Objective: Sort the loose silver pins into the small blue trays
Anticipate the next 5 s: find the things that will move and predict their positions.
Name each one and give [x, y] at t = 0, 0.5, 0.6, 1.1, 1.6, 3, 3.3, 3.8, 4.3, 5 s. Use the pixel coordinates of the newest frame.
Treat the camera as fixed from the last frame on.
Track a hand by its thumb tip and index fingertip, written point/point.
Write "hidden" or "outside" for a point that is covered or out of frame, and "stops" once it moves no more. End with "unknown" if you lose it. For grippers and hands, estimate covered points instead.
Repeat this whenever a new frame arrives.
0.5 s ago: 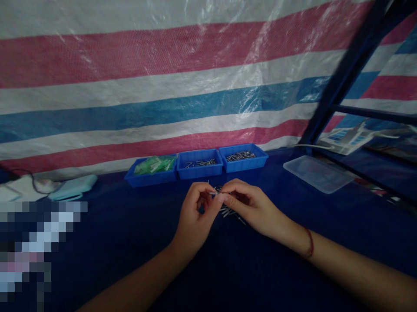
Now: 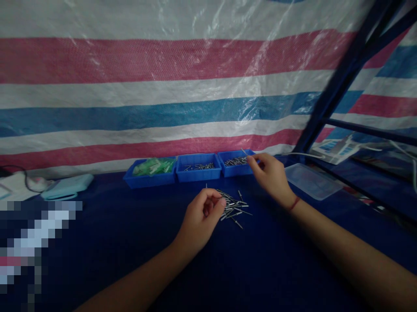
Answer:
silver pin: hidden hidden hidden hidden hidden [219, 190] [219, 192] [217, 193] [218, 179] hidden
left hand: [223, 201]/[222, 202] [224, 206]/[227, 208] [225, 212]/[229, 210] [227, 214]/[228, 214] [221, 215]/[226, 212] [216, 191]/[222, 196] [220, 194]/[225, 198] [220, 195]/[222, 197] [215, 192]/[213, 191] [222, 214]/[221, 210]
right hand: [247, 159]/[246, 164] [250, 166]/[248, 166] [248, 169]/[246, 169] [236, 182]/[231, 182] [234, 185]/[228, 184] [225, 192]/[221, 193] [223, 194]/[220, 195] [224, 193]/[222, 194] [231, 181]/[225, 182] [243, 172]/[238, 167]

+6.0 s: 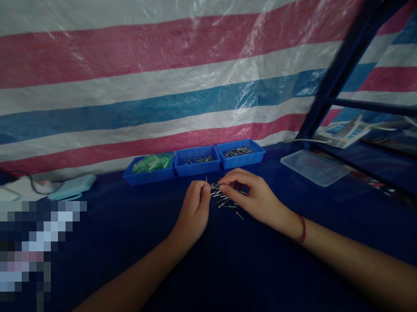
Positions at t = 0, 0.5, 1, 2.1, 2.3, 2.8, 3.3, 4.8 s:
left hand: [207, 187]/[212, 193] [216, 192]/[223, 194] [215, 192]/[217, 190] [223, 206]/[224, 206] [219, 198]/[221, 201] [211, 189]/[213, 188] [213, 188]/[215, 186] [213, 192]/[216, 185]
right hand: [222, 188]/[218, 187] [222, 188]/[221, 188] [224, 187]/[221, 188] [230, 175]/[226, 171] [230, 178]/[225, 178] [220, 195]/[218, 198] [216, 198]/[216, 202] [247, 149]/[248, 145]

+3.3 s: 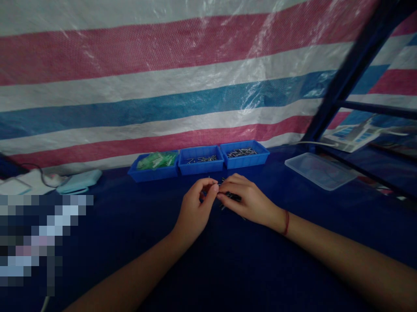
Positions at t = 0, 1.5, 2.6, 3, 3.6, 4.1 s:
silver pin: hidden hidden [220, 185] [220, 189] [234, 154] hidden
left hand: [216, 187]/[218, 185] [216, 191]/[219, 184] [216, 190]/[221, 194] [221, 193]/[224, 193] [220, 194]/[216, 181] [221, 200]/[222, 202]
right hand: [219, 197]/[219, 201] [251, 149]/[252, 145] [224, 188]/[221, 189] [225, 188]/[223, 188] [240, 161]/[237, 165] [244, 164]/[242, 161]

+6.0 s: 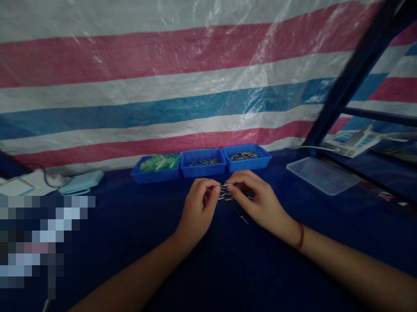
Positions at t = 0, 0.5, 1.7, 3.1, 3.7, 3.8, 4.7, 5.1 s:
left hand: [216, 189]/[220, 189] [216, 189]/[219, 182] [211, 191]/[213, 192] [215, 187]/[217, 189] [215, 188]/[216, 188] [215, 188]/[217, 188] [222, 200]/[220, 196] [218, 196]/[218, 197]
right hand: [230, 189]/[227, 187] [249, 158]/[251, 153] [224, 198]/[218, 196] [224, 193]/[215, 191] [224, 193]/[219, 195] [226, 192]/[221, 194] [257, 157]/[259, 155] [237, 181]/[236, 180]

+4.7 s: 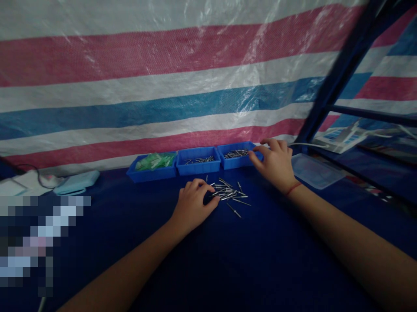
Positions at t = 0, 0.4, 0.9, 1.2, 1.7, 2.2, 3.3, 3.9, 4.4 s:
silver pin: hidden hidden [216, 185] [216, 185] [213, 186] [233, 149] hidden hidden hidden
silver pin: hidden hidden hidden hidden hidden hidden [216, 186] [215, 188] [226, 157]
left hand: [217, 196]/[215, 192] [213, 192]/[213, 193] [214, 188]/[216, 190] [216, 191]/[219, 189] [215, 189]/[218, 188] [217, 195]/[218, 186] [215, 189]/[217, 190] [216, 190]/[216, 191] [213, 187]/[213, 179]
right hand: [250, 154]/[253, 152] [231, 177]/[230, 177] [221, 188]/[217, 187] [221, 188]/[217, 188] [222, 186]/[219, 186] [240, 156]/[235, 153] [219, 187]/[218, 187] [221, 187]/[218, 188] [234, 162]/[229, 166]

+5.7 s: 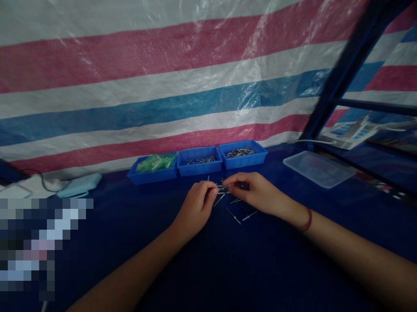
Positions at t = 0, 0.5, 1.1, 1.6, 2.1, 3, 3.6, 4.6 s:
silver pin: [220, 186] [220, 186] [214, 185] [219, 173] hidden hidden hidden hidden
left hand: [216, 190]/[218, 193] [216, 189]/[218, 190] [215, 190]/[218, 189] [214, 189]/[216, 191] [220, 202]/[219, 197] [216, 192]/[218, 189] [218, 192]/[219, 193] [210, 187]/[214, 184]
right hand: [230, 187]/[221, 187] [223, 188]/[222, 189] [224, 187]/[218, 188] [230, 172]/[227, 180] [246, 163]/[243, 163] [221, 199]/[221, 201] [222, 198]/[222, 203] [249, 153]/[250, 147]

